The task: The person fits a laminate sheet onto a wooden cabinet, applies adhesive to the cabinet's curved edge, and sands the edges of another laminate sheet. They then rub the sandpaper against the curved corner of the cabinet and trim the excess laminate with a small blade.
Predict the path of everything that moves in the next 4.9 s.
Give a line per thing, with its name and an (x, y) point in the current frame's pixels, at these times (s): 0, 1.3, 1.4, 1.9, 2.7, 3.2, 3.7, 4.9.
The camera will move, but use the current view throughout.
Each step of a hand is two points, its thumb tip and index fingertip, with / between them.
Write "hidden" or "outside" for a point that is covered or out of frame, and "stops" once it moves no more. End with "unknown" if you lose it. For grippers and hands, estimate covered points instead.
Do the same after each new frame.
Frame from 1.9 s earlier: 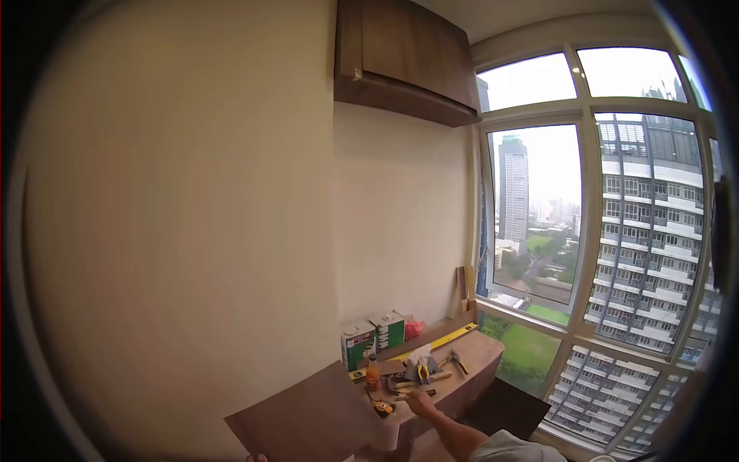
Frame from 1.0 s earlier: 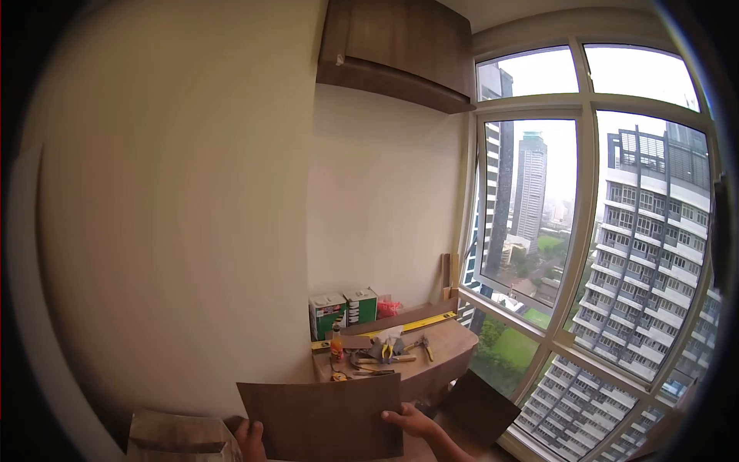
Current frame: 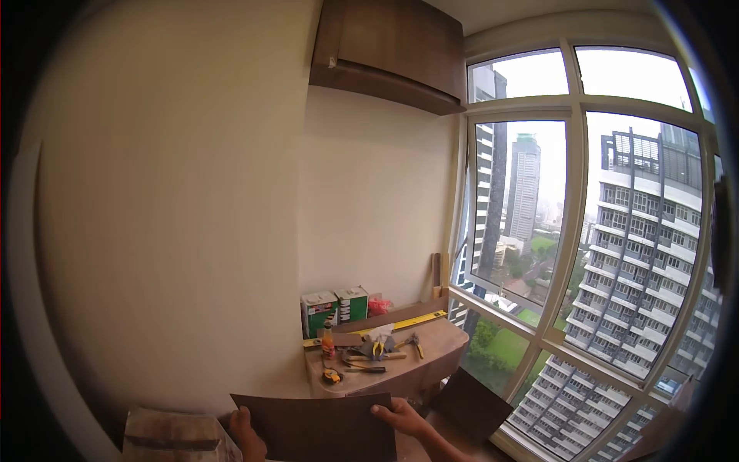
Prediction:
wood-grain laminate sheet with grey back: (318, 427) (297, 387) (300, 390) (349, 435) (299, 456) outside outside outside
left hand: (243, 403)/(246, 415) (245, 394)/(253, 383) (248, 398)/(253, 387) (236, 455)/(232, 458) (277, 442)/(284, 449) (262, 455)/(264, 456) outside outside
right hand: (372, 405)/(365, 405) (353, 390)/(353, 387) (354, 391)/(355, 388) (358, 420)/(363, 416) outside/(318, 460) outside outside outside

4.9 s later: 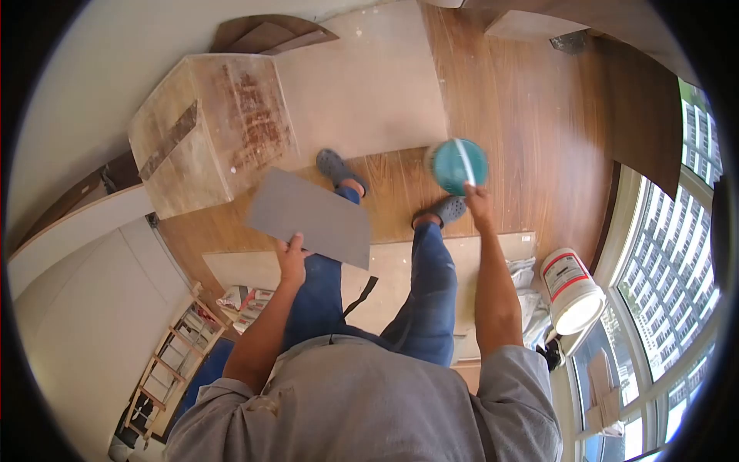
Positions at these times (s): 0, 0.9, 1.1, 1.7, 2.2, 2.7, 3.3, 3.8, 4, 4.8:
wood-grain laminate sheet with grey back: (312, 217) (234, 180) (227, 166) (329, 50) (350, 3) outside outside outside outside outside
small can with green lid: (457, 165) (359, 179) (359, 179) (359, 179) (359, 179) hidden hidden hidden hidden hidden
left hand: (298, 230)/(296, 229) (221, 207)/(221, 200) (209, 182)/(209, 170) (297, 189)/(299, 189) (299, 55)/(305, 57) outside outside outside outside outside
right hand: (465, 178)/(463, 187) (391, 174)/(401, 170) (357, 176)/(369, 154) (370, 123)/(376, 115) (373, 67)/(370, 57) (409, 20)/(421, 13) outside unknown

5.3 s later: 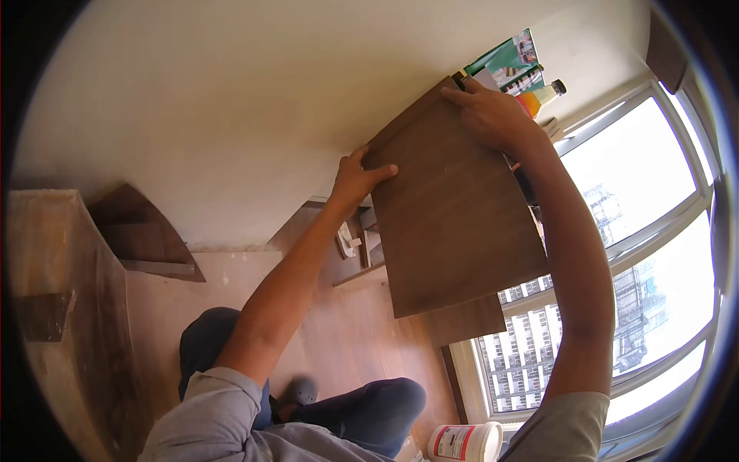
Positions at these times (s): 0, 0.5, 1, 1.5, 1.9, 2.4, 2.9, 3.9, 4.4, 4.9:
wood-grain laminate sheet with grey back: (453, 206) (452, 208) (457, 201) (476, 212) (475, 225) (469, 226) (470, 230) (481, 230) (464, 217) (452, 202)
left hand: (397, 165)/(362, 147) (406, 179)/(367, 153) (461, 292)/(459, 189) (474, 277)/(459, 179) (478, 279)/(467, 182) (476, 265)/(482, 202) (479, 265)/(481, 203) (474, 266)/(450, 177) (442, 241)/(431, 166) (424, 205)/(372, 198)
right hand: (464, 108)/(453, 92) (452, 104)/(444, 84) (451, 106)/(441, 86) (608, 223)/(607, 198) (442, 283)/(457, 273) (428, 275)/(427, 276) (439, 273)/(426, 272) (484, 264)/(504, 251) (482, 249)/(508, 246) (482, 250)/(508, 245)

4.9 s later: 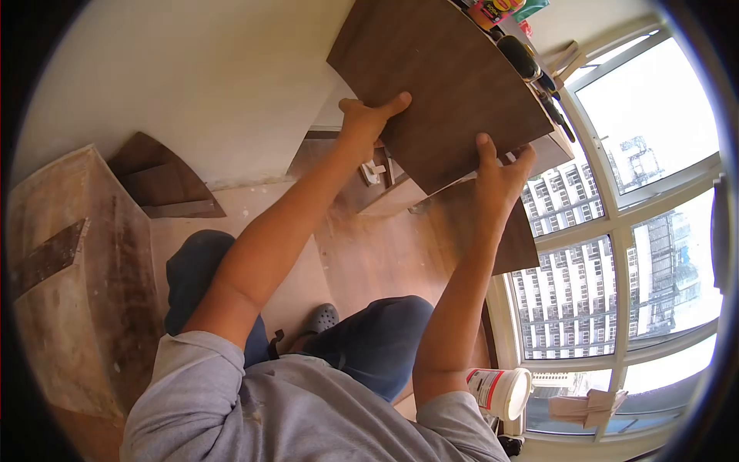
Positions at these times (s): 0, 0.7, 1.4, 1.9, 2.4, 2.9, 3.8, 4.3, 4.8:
left hand: (410, 91)/(364, 99) (414, 95)/(362, 104) (412, 97)/(366, 103) (410, 93)/(363, 43) (414, 73)/(375, 30) (418, 64)/(386, 13) (429, 38)/outside (433, 37)/outside (433, 30)/(391, 5)
right hand: (480, 133)/(515, 134) (477, 135)/(497, 141) (479, 136)/(494, 138) (481, 136)/(496, 145) (480, 142)/(501, 138) (479, 138)/(495, 134) (470, 139)/(479, 137) (442, 157)/(466, 140) (435, 169)/(444, 160)

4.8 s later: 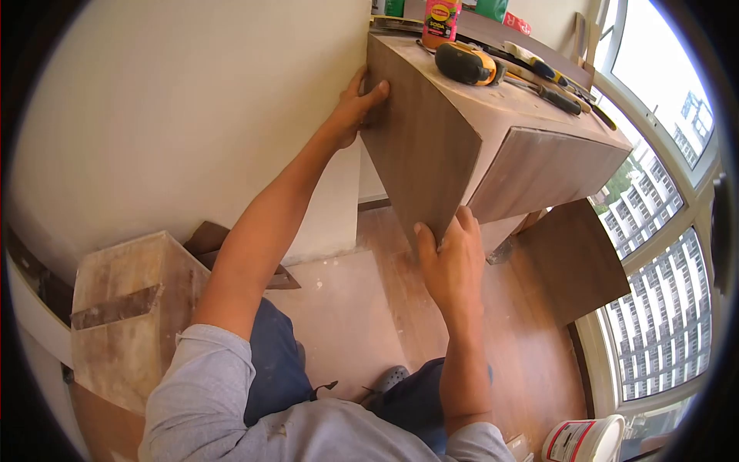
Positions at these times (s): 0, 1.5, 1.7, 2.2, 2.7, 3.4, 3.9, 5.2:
wood-grain laminate sheet with grey back: (418, 144) (417, 146) (413, 141) (409, 145) (420, 151) (414, 147) (420, 145) (363, 153)
left hand: (390, 79)/(363, 69) (377, 77)/(377, 79) (377, 81)/(377, 82) (375, 82)/(372, 79) (388, 80)/(375, 73) (375, 78)/(367, 76) (379, 77)/(372, 77) (339, 112)/(351, 105)
right hand: (423, 225)/(433, 212) (458, 204)/(484, 210) (459, 205)/(485, 212) (458, 204)/(484, 211) (456, 203)/(481, 207) (469, 194)/(490, 195) (472, 185)/(496, 195) (415, 241)/(423, 233)

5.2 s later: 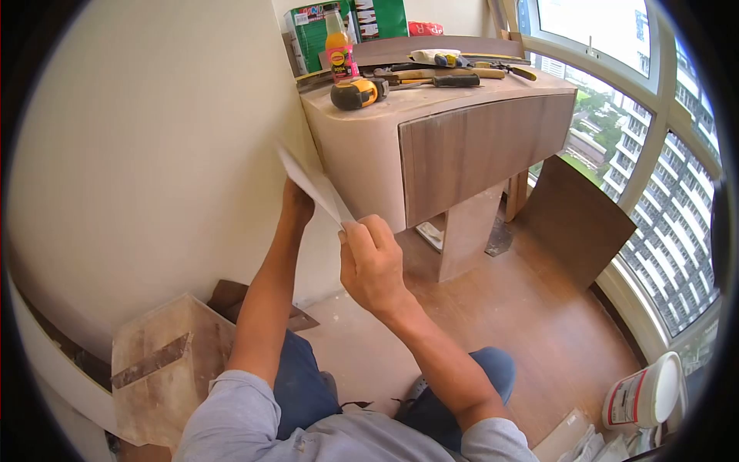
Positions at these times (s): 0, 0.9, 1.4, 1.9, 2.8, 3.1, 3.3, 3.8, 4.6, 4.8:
wood-grain laminate sheet with grey back: (314, 187) (171, 273) (125, 343) (171, 286) (246, 339) (262, 340) (266, 333) (265, 293) (149, 277) (145, 291)
left hand: (298, 162)/(308, 154) (105, 313)/(112, 311) (104, 394)/(110, 394) (119, 317)/(128, 316) (215, 345)/(217, 325) (230, 337)/(236, 315) (240, 332)/(242, 316) (217, 326)/(216, 295) (87, 279)/(97, 264) (84, 284)/(91, 270)
right hand: (346, 233)/(346, 224) (323, 299)/(326, 307) (254, 296)/(257, 303) (229, 270)/(228, 254) (254, 313)/(250, 274) (256, 296)/(268, 279) (269, 281)/(282, 278) (302, 245)/(308, 258) (443, 119)/(434, 118) (352, 67)/(375, 58)

